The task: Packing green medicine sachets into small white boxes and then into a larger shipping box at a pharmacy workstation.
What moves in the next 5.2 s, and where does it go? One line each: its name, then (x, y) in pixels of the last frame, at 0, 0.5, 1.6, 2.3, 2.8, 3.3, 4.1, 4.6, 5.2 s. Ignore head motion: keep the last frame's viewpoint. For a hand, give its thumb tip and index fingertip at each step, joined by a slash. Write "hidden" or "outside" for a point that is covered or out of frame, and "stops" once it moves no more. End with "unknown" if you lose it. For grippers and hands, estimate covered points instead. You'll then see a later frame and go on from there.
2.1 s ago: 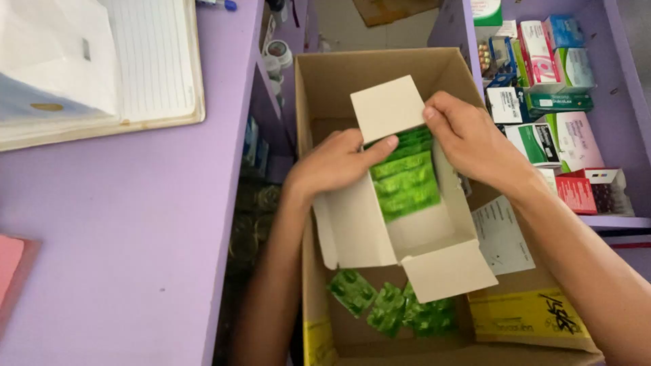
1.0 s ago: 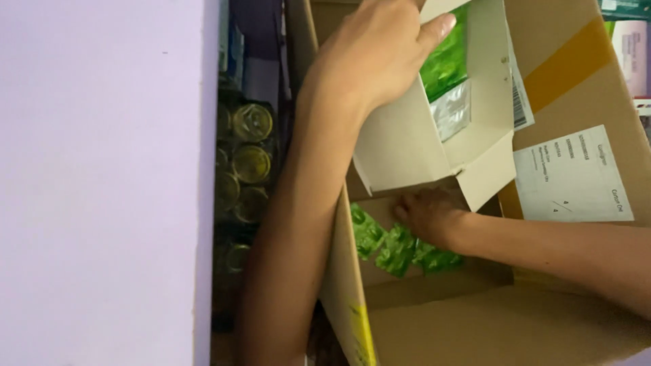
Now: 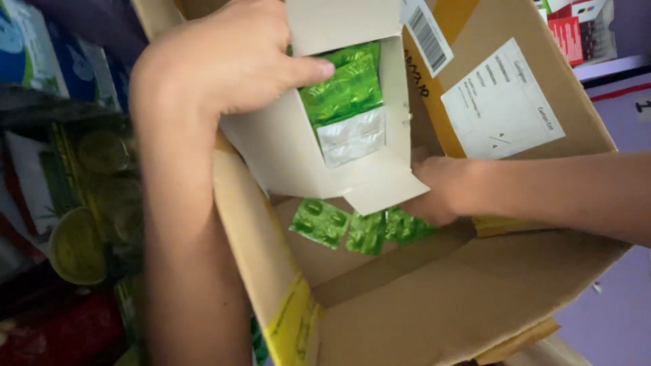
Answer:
small white medicine box: (346, 117) (340, 124) (331, 119) (333, 123) (333, 111) (328, 118) (316, 116) (320, 112) (337, 122)
bunch of green blister packs: (409, 226) (408, 216) (368, 219) (393, 221) (373, 228) (351, 235) (321, 219) (327, 241) hidden
green blister pack: (320, 223) (320, 223) (320, 223) (320, 223) (320, 223) (320, 223) (336, 254) hidden hidden
left hand: (324, 73)/(329, 46) (312, 86)/(331, 49) (302, 75)/(316, 27) (298, 74)/(318, 31) (282, 62)/(288, 38) (273, 57)/(284, 37) (267, 66)/(296, 25) (275, 68)/(301, 28) (295, 78)/(310, 28)
right hand: (430, 207)/(417, 199) (432, 201)/(423, 191) (394, 208)/(390, 205) (427, 213)/(422, 206) (385, 222)/(368, 214) (406, 220)/(374, 208) (358, 243)/(329, 223) (379, 262)/(363, 248) (360, 166)/(328, 139)

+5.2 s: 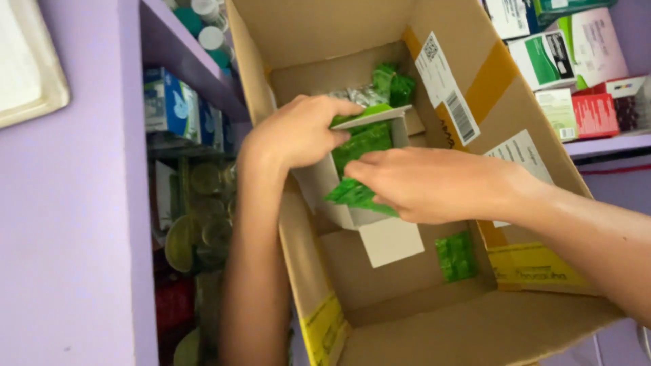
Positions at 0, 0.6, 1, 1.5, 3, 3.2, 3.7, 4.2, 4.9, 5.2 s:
small white medicine box: (371, 173) (346, 162) (350, 165) stops
bunch of green blister packs: (361, 195) (460, 218) (464, 221) (453, 220) (380, 289) (365, 290) (348, 289) (331, 271) (332, 273) (346, 287)
left hand: (344, 141)/(359, 109) (319, 129)/(337, 102) (320, 129)/(342, 104) (319, 128)/(343, 106) (321, 130)/(339, 104) (319, 131)/(338, 105) (325, 131)/(342, 101) stops
right hand: (383, 205)/(362, 184) (447, 263)/(445, 260) (439, 253)/(433, 248) (438, 253)/(429, 242) (379, 274)/(368, 254) (379, 294)/(372, 259) (356, 324)/(350, 269) (313, 279)/(320, 225) (316, 286)/(312, 206) (331, 298)/(335, 254)

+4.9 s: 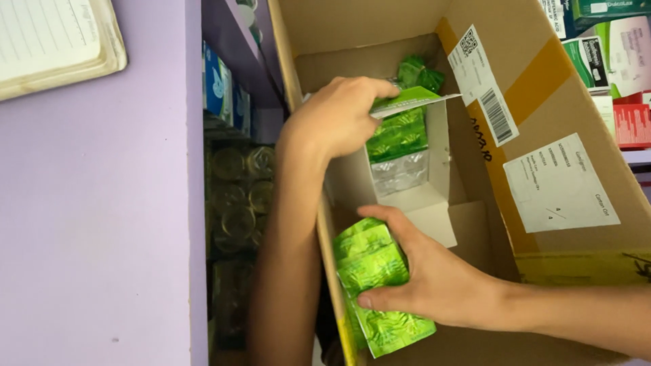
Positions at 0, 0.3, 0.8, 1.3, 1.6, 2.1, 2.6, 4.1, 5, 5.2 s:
small white medicine box: (399, 163) (402, 162) (404, 162) (446, 136) (436, 187) (425, 190) (419, 194) (413, 202) (419, 198) (415, 190)
bunch of green blister packs: (381, 288) (393, 304) (396, 313) (412, 313) (543, 176) (473, 239) (462, 247) (443, 258) (445, 247) (448, 239)
left hand: (373, 122)/(396, 89) (375, 121)/(396, 86) (377, 122)/(401, 88) (410, 82)/(413, 46) (432, 115)/(433, 91) (412, 129)/(435, 97) (419, 137)/(430, 102) (414, 146)/(417, 117) (404, 133)/(422, 102) (401, 132)/(411, 105)
right hand: (363, 302)/(358, 208) (377, 315)/(378, 264) (375, 322)/(369, 281) (407, 325)/(375, 266) (532, 215)/(493, 163) (517, 250)/(448, 228) (499, 259)/(440, 230) (488, 265)/(428, 240) (477, 255)/(426, 229) (484, 251)/(430, 218)

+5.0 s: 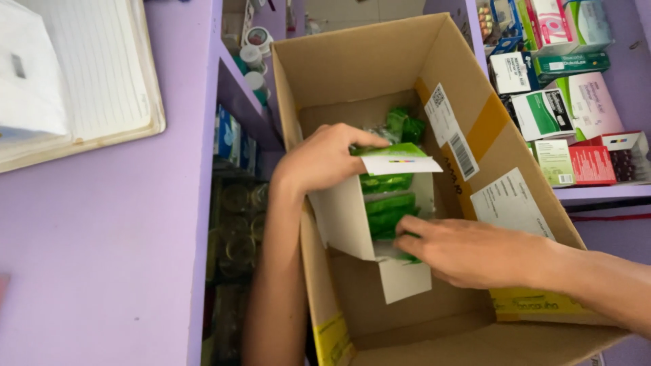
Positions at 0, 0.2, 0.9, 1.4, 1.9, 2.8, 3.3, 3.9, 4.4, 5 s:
small white medicine box: (389, 213) (386, 208) (387, 207) (386, 210) (392, 214) (394, 213) (394, 212) (397, 212) (399, 216) (411, 215)
bunch of green blister packs: (414, 254) (415, 247) (419, 258) (423, 264) (416, 207) (397, 226) (401, 224) (397, 219) (402, 229) (392, 184)
left hand: (373, 163)/(387, 140) (371, 162)/(380, 142) (375, 157)/(375, 142) (373, 156)/(373, 144) (378, 158)/(381, 148) (380, 157)/(384, 147) (379, 158)/(383, 141) (378, 154)/(383, 141) (380, 156)/(383, 145) (390, 149)/(368, 165)
right hand: (439, 260)/(399, 240) (443, 256)/(401, 231) (453, 262)/(409, 245) (450, 259)/(410, 241) (423, 218)/(403, 178) (412, 239)/(379, 212) (421, 241)/(393, 213) (417, 229)/(373, 171) (428, 250)/(382, 199) (418, 203)/(394, 165)

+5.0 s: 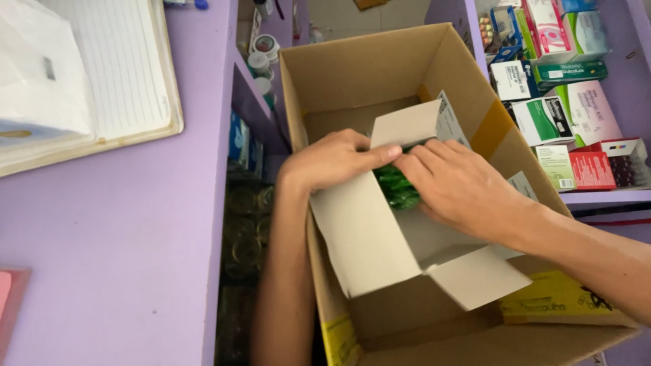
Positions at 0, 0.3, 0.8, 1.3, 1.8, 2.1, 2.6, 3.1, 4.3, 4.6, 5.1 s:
small white medicine box: (417, 216) (420, 211) (420, 210) (422, 230) (421, 202) (419, 199) (421, 209) (423, 211) (423, 207) (421, 210) (421, 213)
bunch of green blister packs: (399, 186) (400, 177) (406, 173) (404, 183) (413, 168) (413, 158) (412, 155) (414, 155) (412, 161) (412, 164) (408, 179)
left hand: (397, 152)/(374, 167) (391, 137)/(382, 167) (389, 136)/(384, 167) (403, 207)/(397, 176) (384, 173)/(393, 145) (384, 168)/(392, 139) (389, 181)/(392, 144) (390, 176)/(392, 149) (387, 169)/(390, 139) (391, 151)/(392, 144) (389, 158)/(391, 141)
right hand: (424, 204)/(401, 167) (417, 187)/(403, 121) (409, 195)/(406, 113) (413, 202)/(396, 122) (410, 198)/(407, 108) (430, 217)/(412, 200) (428, 210)/(404, 192) (418, 218)/(418, 195) (418, 185)/(423, 99) (414, 187)/(413, 108) (418, 205)/(393, 124)

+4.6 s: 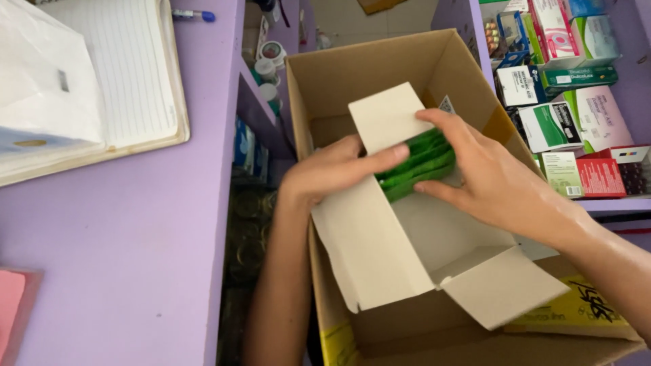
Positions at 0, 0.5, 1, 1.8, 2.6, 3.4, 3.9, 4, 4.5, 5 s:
small white medicine box: (425, 211) (426, 215) (436, 215) (440, 197) (433, 202) (422, 163) (423, 165) (421, 166) (424, 163) (417, 152)
bunch of green blister packs: (417, 166) (413, 180) (423, 171) (436, 176) (426, 184) (428, 140) (426, 144) (423, 146) (424, 136) (412, 135)
left hand: (396, 153)/(397, 146) (394, 160)/(396, 143) (396, 141)/(398, 134) (436, 224)/(424, 151) (414, 163)/(401, 139) (417, 66)/(422, 77) (419, 87)/(426, 97) (420, 91)/(427, 101) (421, 83)/(427, 93) (406, 75)/(412, 88)
right hand: (419, 189)/(418, 111) (423, 207)/(398, 126) (429, 196)/(427, 96) (430, 193)/(420, 135) (431, 194)/(417, 131) (442, 145)/(454, 115) (441, 143)/(449, 124) (437, 151)/(445, 134) (439, 161)/(440, 146) (430, 217)/(421, 193)

